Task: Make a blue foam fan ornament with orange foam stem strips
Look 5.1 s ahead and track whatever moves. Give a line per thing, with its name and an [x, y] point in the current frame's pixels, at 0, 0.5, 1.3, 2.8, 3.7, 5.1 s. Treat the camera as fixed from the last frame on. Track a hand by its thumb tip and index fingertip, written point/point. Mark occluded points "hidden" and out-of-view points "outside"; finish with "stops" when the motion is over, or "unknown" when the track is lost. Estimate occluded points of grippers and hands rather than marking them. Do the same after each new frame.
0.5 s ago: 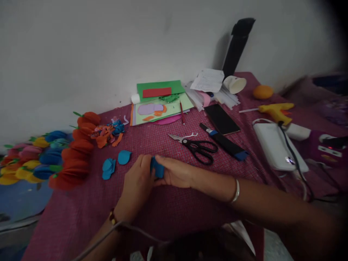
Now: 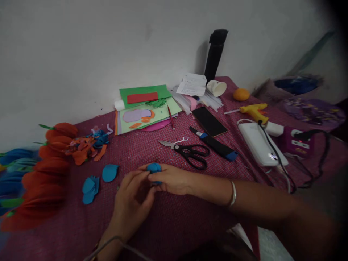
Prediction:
stack of blue foam petal cutouts: [154, 171] [151, 176] [159, 165] [145, 176] [147, 171] [148, 173]
left hand: [148, 185]/[150, 174] [157, 190]/[162, 173] [142, 173]/[143, 167] [146, 178]/[147, 170] [145, 175]/[145, 174] [149, 178]/[150, 185]
right hand: [147, 180]/[140, 172] [145, 192]/[139, 187] [148, 165]/[138, 167] [152, 176]/[151, 174] [148, 174]/[153, 173] [151, 176]/[155, 176]

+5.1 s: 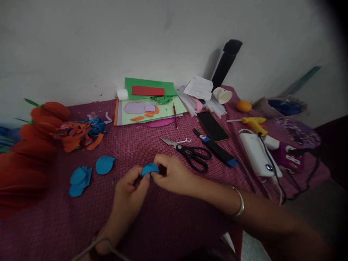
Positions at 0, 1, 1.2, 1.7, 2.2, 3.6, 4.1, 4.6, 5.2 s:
stack of blue foam petal cutouts: [150, 170] [146, 173] [147, 176] [149, 177] stops
left hand: [150, 176]/[151, 182] [145, 171]/[143, 173] [145, 172]/[146, 174] stops
right hand: [153, 174]/[157, 173] [152, 166]/[152, 169] [154, 167]/[152, 170] [153, 168]/[153, 169] [151, 170]/[153, 169] [152, 169]/[153, 171] [151, 168]/[154, 173] [150, 171]/[154, 174] [151, 169]/[153, 168]

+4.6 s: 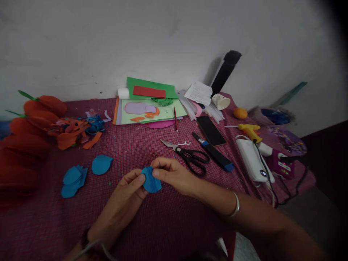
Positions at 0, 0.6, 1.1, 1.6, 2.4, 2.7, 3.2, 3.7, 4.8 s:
stack of blue foam petal cutouts: [152, 181] [151, 180] [151, 180] [150, 179] [152, 179] [151, 179] [151, 180] [152, 181] [157, 159]
right hand: [152, 172]/[155, 176] [153, 171]/[154, 169] [152, 171]/[156, 177] [151, 173]/[154, 176] [155, 174]/[154, 175] [156, 174]/[154, 175] [151, 177]/[154, 168] [153, 173]/[154, 176] [159, 162]/[156, 157]

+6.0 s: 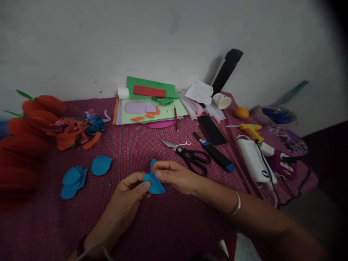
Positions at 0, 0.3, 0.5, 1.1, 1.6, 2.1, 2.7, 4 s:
right hand: [154, 173]/[156, 179] [154, 184]/[155, 181] [155, 185]/[155, 182] [153, 176]/[154, 171] [154, 176]/[156, 179] [153, 175]/[155, 177] [153, 175]/[153, 174] [152, 175]/[151, 171]

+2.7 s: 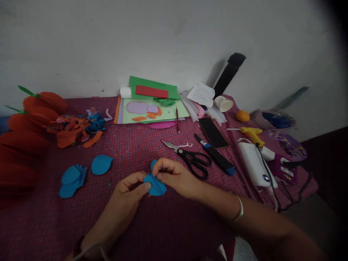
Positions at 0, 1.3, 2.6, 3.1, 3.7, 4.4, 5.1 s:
stack of blue foam petal cutouts: [155, 186] [155, 185] [59, 226] [105, 217] [108, 217] stops
left hand: [152, 183]/[151, 187] [152, 183]/[151, 186] [71, 223]/[66, 223] [104, 223]/[110, 224] [155, 167]/[164, 167] [153, 167]/[157, 169] [155, 168]/[156, 170]
right hand: [154, 176]/[155, 175] [153, 176]/[152, 172] [163, 160]/[157, 160] [165, 162]/[160, 163] [168, 153]/[164, 155] [168, 152]/[163, 154] [165, 151]/[165, 156]

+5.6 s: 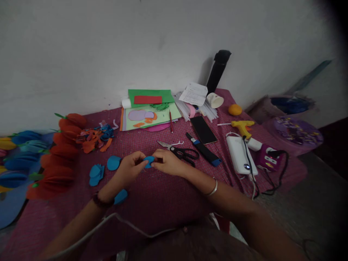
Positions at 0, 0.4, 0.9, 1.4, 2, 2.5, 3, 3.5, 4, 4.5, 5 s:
stack of blue foam petal cutouts: [148, 162] [149, 153] [150, 154] [150, 154] [151, 156] [153, 156] [146, 155] [148, 161] [144, 143] [144, 137] [142, 138]
left hand: [148, 161]/[145, 165] [147, 155]/[148, 157] [148, 156]/[149, 157] [149, 156]/[152, 155] [149, 158]/[149, 163] [151, 156]/[152, 161] [147, 160]/[146, 162] [145, 163]/[149, 161] [141, 145]/[140, 149] [142, 140]/[145, 141] [139, 140]/[140, 142]
right hand: [153, 164]/[153, 164] [155, 153]/[155, 155] [155, 155]/[155, 156] [156, 156]/[155, 156] [156, 156]/[156, 156] [157, 156]/[156, 156] [150, 160]/[151, 160] [153, 160]/[152, 162] [151, 149]/[149, 145] [149, 139]/[148, 139] [149, 139]/[148, 140]

